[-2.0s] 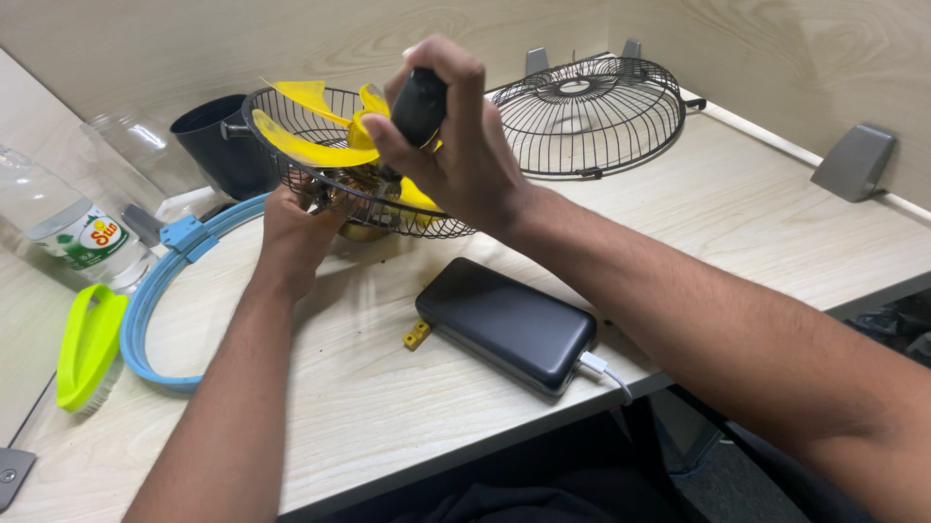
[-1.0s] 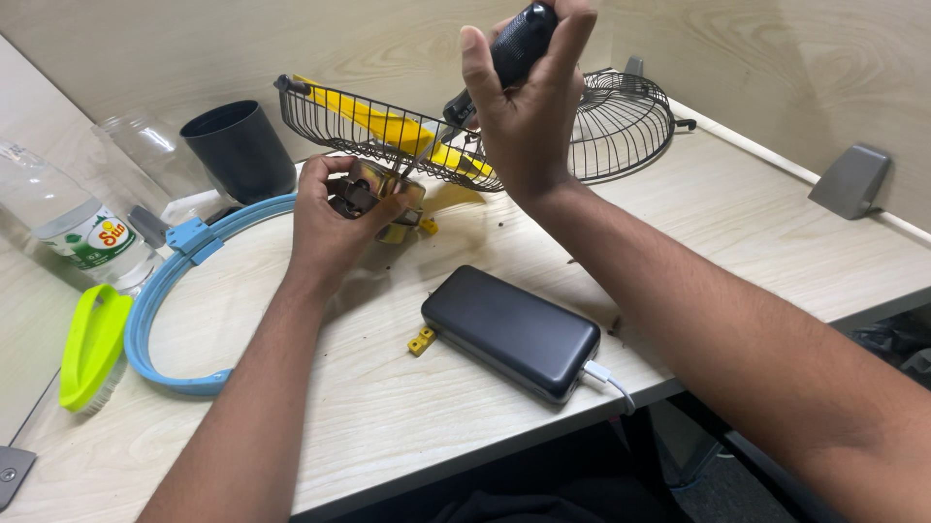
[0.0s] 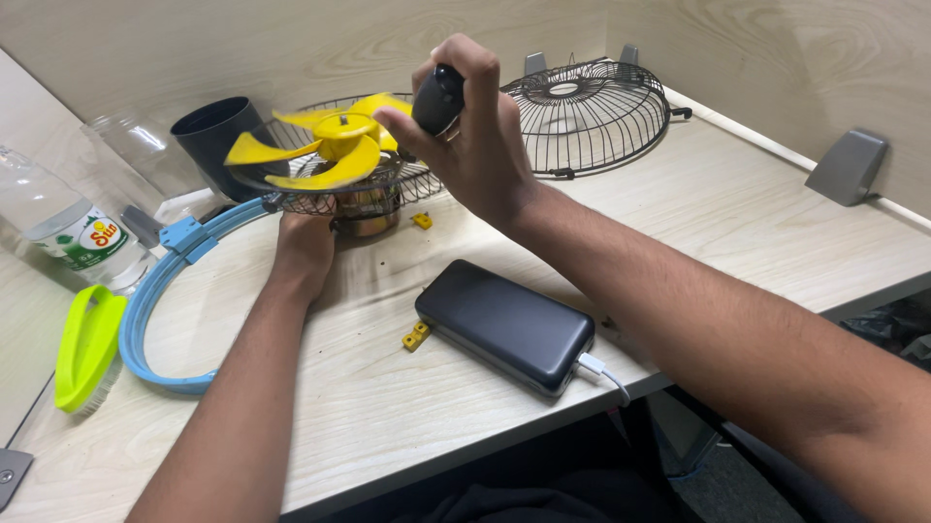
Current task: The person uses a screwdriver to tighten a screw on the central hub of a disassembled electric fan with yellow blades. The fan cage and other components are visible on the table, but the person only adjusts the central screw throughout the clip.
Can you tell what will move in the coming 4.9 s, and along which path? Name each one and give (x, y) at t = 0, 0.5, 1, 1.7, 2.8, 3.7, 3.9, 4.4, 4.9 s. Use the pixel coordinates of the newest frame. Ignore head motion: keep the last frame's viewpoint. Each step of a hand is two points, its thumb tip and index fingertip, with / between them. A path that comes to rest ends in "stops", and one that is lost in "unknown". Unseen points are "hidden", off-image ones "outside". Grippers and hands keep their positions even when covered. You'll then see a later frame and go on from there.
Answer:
black-handled screwdriver: (428, 116) (413, 86) (395, 77) (398, 80) (387, 78) (386, 76) (381, 73) (368, 76) (354, 84)
left hand: (329, 196)/(339, 179) (327, 212)/(331, 211) (326, 225)/(305, 242) (392, 219)/(357, 182) (395, 213)/(331, 187) (398, 213)/(339, 194) (395, 215)/(340, 192) (396, 218)/(343, 178) (387, 219)/(349, 188)
right hand: (385, 117)/(441, 61) (377, 94)/(421, 12) (371, 55)/outside (368, 72)/outside (350, 91)/(395, 9) (352, 80)/outside (351, 73)/outside (356, 78)/outside (336, 78)/outside

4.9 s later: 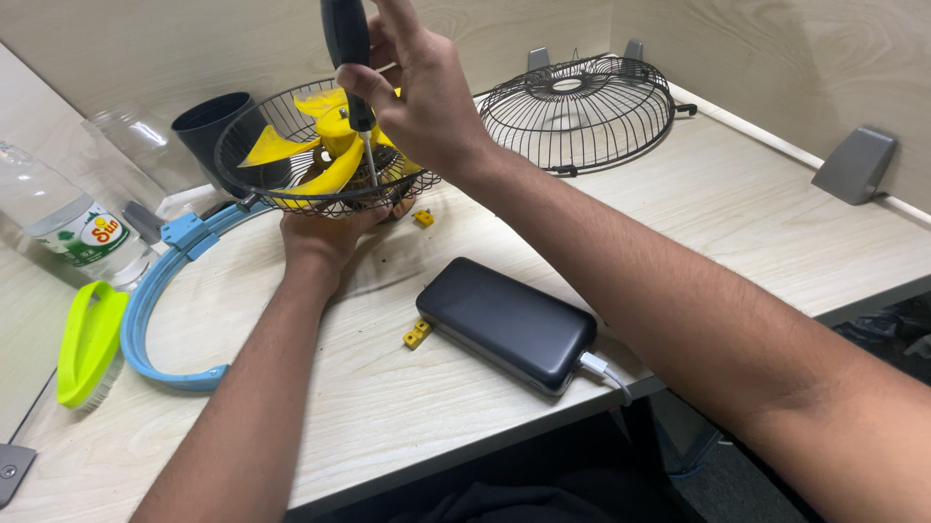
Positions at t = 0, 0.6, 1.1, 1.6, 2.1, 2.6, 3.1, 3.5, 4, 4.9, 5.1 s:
black-handled screwdriver: (355, 76) (352, 79) (345, 74) (347, 70) (344, 73) (328, 65) (335, 71) (344, 72) (357, 71) (356, 60) (347, 69)
left hand: (388, 214)/(351, 182) (334, 175)/(338, 170) (384, 190)/(344, 173) (414, 198)/(339, 169) (412, 192)/(361, 169) (403, 217)/(354, 180) (411, 204)/(363, 184) (412, 205)/(362, 189) (415, 208)/(363, 189) (408, 211)/(367, 192) (422, 210)/(379, 166)
right hand: (337, 69)/outside (323, 67)/outside (324, 77)/outside (334, 66)/outside (340, 65)/outside (306, 57)/outside (316, 55)/outside (330, 53)/(329, 7) (329, 59)/outside outside outside/(315, 41)

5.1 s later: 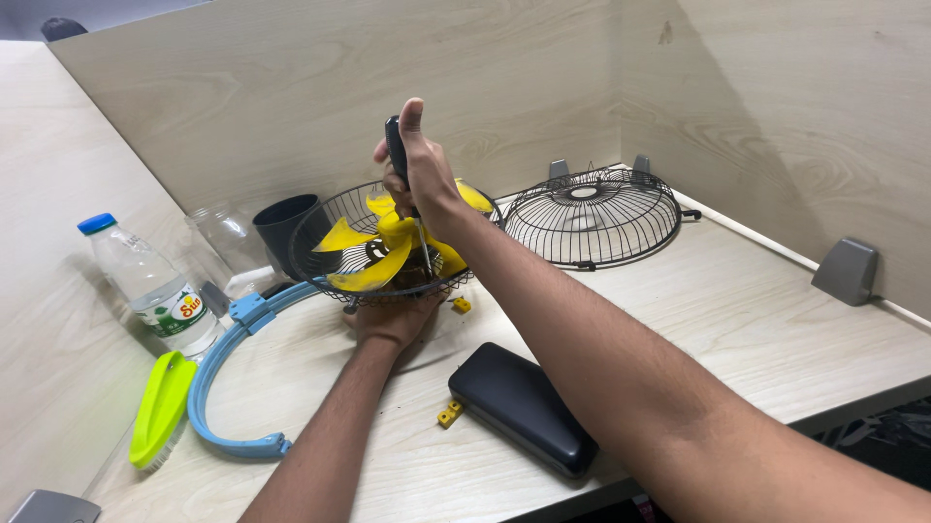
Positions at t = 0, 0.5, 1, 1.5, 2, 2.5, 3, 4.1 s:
black-handled screwdriver: (406, 182) (383, 193) (398, 188) (391, 193) (401, 193) (399, 191) (406, 191) (410, 193)
left hand: (454, 287)/(419, 249) (458, 292)/(414, 252) (449, 297)/(415, 257) (455, 293)/(416, 252) (450, 297)/(410, 261) (457, 306)/(415, 268) (455, 309)/(410, 272) (456, 308)/(404, 272)
right hand: (419, 104)/(382, 160) (351, 123)/(352, 153) (371, 106)/(378, 146) (368, 107)/(364, 153) (381, 111)/(374, 134) (380, 107)/(370, 156) (391, 110)/(372, 147) (420, 112)/(386, 147)

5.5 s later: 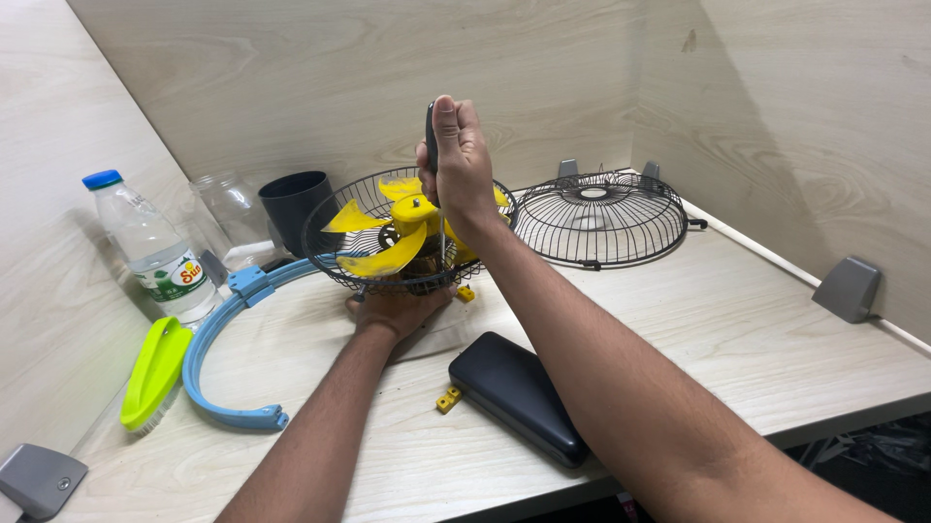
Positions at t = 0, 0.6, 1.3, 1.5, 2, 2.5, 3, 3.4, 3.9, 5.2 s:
black-handled screwdriver: (436, 177) (431, 178) (433, 178) (430, 179) (430, 179) (429, 179) (427, 177) (426, 177) (426, 176) (418, 175)
right hand: (447, 104)/(434, 130) (446, 106)/(421, 131) (458, 103)/(415, 132) (433, 113)/(423, 130) (417, 119)/(424, 124) (439, 113)/(427, 130) (437, 115)/(419, 127) (427, 113)/(409, 134) (415, 120)/(406, 121) (427, 122)/(402, 146)

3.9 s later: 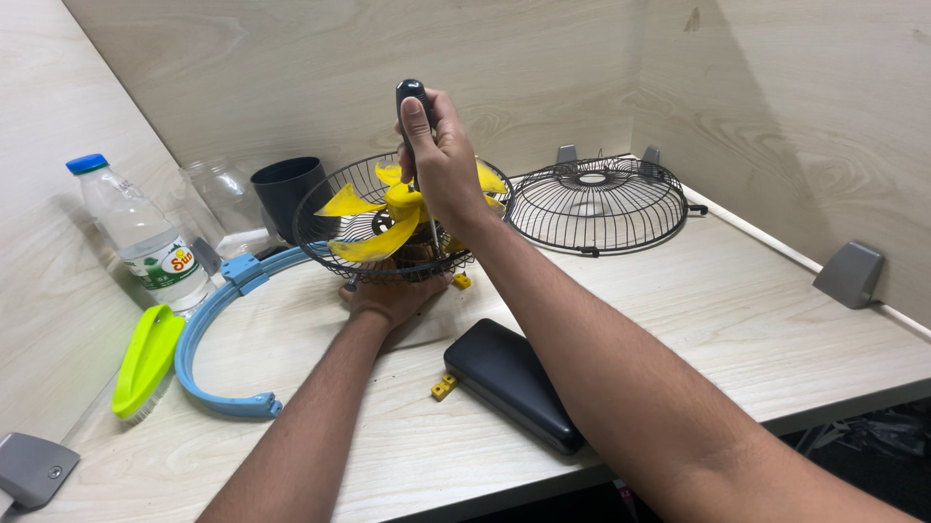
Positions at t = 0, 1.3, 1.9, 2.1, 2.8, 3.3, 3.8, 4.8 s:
right hand: (409, 103)/(400, 104) (421, 105)/(396, 131) (404, 116)/(391, 120) (383, 126)/(405, 116) (396, 125)/(410, 123) stops

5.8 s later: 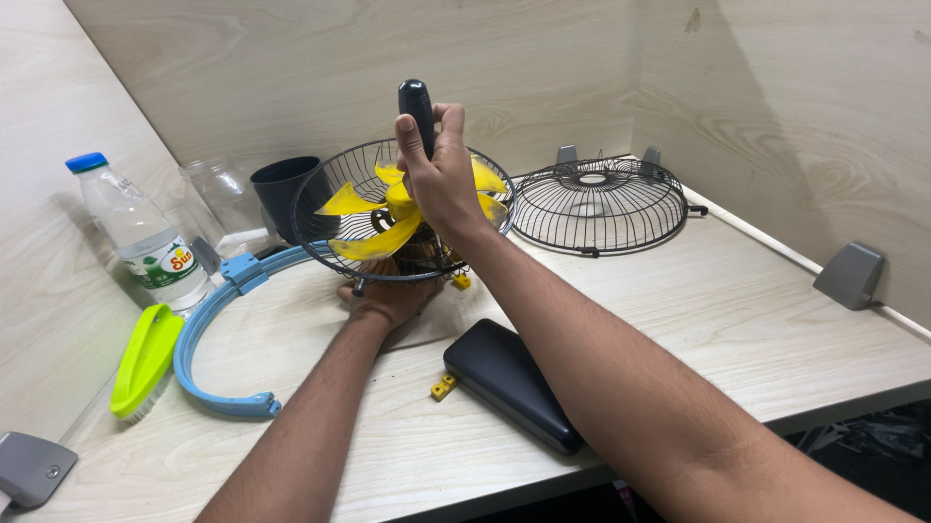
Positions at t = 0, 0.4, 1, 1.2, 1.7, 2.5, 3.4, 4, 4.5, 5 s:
right hand: (406, 124)/(417, 125) (399, 121)/(411, 126) (398, 126)/(406, 131) (411, 115)/(399, 142) (414, 118)/(399, 143) (395, 123)/(413, 115) (411, 114)/(392, 128) (419, 113)/(401, 135) (427, 110)/(405, 134) (418, 112)/(400, 135)

